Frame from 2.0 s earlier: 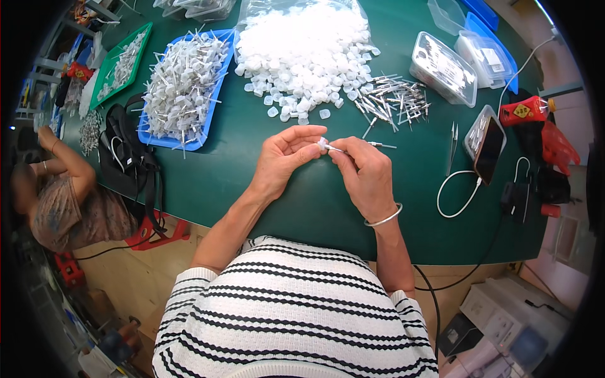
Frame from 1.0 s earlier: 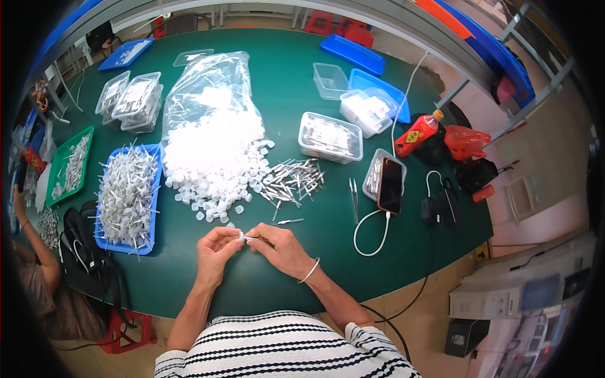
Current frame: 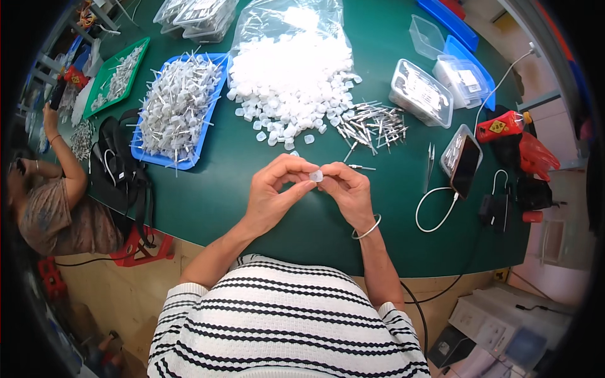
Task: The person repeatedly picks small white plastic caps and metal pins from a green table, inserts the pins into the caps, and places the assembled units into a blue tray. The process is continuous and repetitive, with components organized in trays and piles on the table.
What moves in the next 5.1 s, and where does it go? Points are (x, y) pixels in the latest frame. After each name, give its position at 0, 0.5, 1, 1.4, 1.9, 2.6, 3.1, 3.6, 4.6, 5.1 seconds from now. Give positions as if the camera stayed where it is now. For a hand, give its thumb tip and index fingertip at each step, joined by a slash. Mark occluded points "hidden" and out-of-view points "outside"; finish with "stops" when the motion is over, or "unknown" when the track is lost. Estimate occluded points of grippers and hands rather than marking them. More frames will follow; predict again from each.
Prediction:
small white plastic cap: (316, 176) (317, 181) (309, 190) (298, 212) (127, 131) hidden hidden hidden hidden hidden
metal pin with white sleeve: (360, 167) (360, 167) (360, 167) (360, 167) (361, 170) (353, 167) (318, 174) (324, 183) (327, 159) (323, 164)
left hand: (310, 185)/(314, 169) (311, 185)/(316, 175) (307, 185)/(309, 180) (290, 203)/(291, 201) (125, 135)/(121, 134) (155, 162)/(150, 157) (298, 179)/(297, 167) (300, 177)/(302, 180) (299, 166)/(304, 163) (291, 160)/(298, 158)
right hand: (321, 180)/(316, 174) (319, 183)/(313, 177) (314, 194)/(309, 195) (314, 208)/(307, 201) (368, 175)/(369, 165) (361, 172)/(363, 166) (326, 181)/(329, 175) (320, 190)/(323, 180) (328, 161)/(324, 154) (320, 165)/(322, 160)

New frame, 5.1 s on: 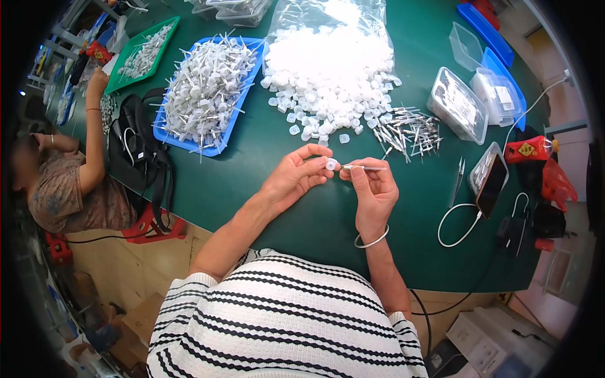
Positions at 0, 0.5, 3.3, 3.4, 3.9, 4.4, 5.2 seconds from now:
right hand: (354, 168)/(357, 162) (351, 169)/(354, 164) (343, 176)/(348, 170) stops

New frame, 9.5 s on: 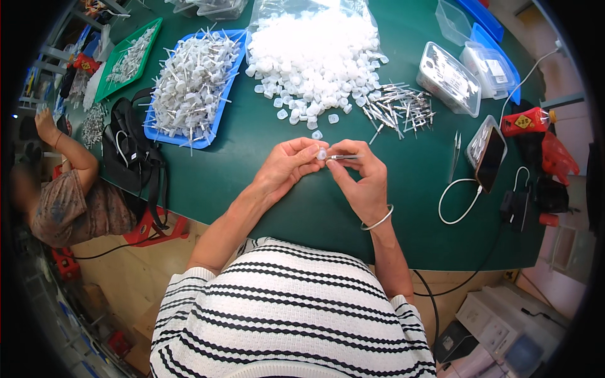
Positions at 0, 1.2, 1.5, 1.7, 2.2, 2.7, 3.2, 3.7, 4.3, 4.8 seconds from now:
metal pin with white sleeve: (340, 157) (332, 134) (336, 131) (335, 128) (338, 129) (342, 135) (344, 137) (347, 146) (336, 157) (337, 134)
small white plastic cap: (321, 154) (315, 142) (318, 141) (319, 139) (317, 140) (319, 143) stops
metal tweezers: (456, 152) (453, 149) (426, 151) (355, 167) (337, 162) (335, 162) (340, 163) (345, 163) (344, 162) (399, 162)
left hand: (314, 146)/(324, 147) (305, 139)/(313, 131) (310, 143)/(317, 132) (310, 142)/(317, 132) (314, 149)/(312, 131) (315, 153)/(314, 137) (317, 155)/(316, 139) stops
right hand: (331, 162)/(335, 148) (451, 156)/(461, 147) (431, 167)/(425, 152) (359, 175)/(347, 174) (336, 170)/(340, 166) (334, 169)/(337, 167) (340, 168)/(343, 164) (347, 170)/(351, 165) (346, 170)/(351, 165) (399, 172)/(404, 164)

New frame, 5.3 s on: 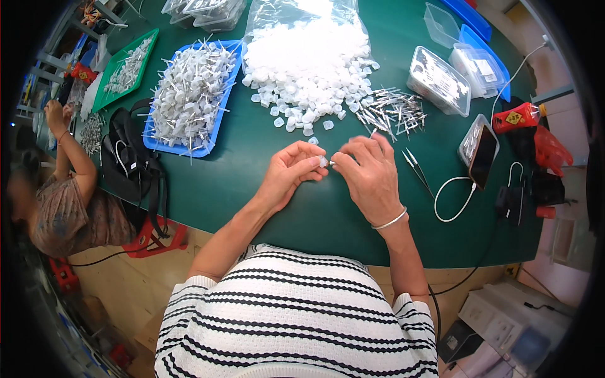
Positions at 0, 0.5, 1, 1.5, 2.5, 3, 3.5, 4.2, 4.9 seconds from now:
metal tweezers: (417, 169) (417, 169) (417, 169) (402, 168) (366, 165) (338, 168) (338, 170) stops
left hand: (316, 160)/(321, 154) (320, 164)/(323, 152) (321, 166)/(323, 152) (328, 166)/(329, 148) (329, 169)/(328, 151) (330, 170)/(326, 154) stops
right hand: (346, 165)/(341, 159) (336, 167)/(341, 165) (338, 166)/(340, 164) (381, 159)/(390, 143) (370, 171)/(371, 161) (346, 174)/(349, 167) (344, 175)/(347, 169) (343, 176)/(339, 173) (345, 178)/(346, 171)

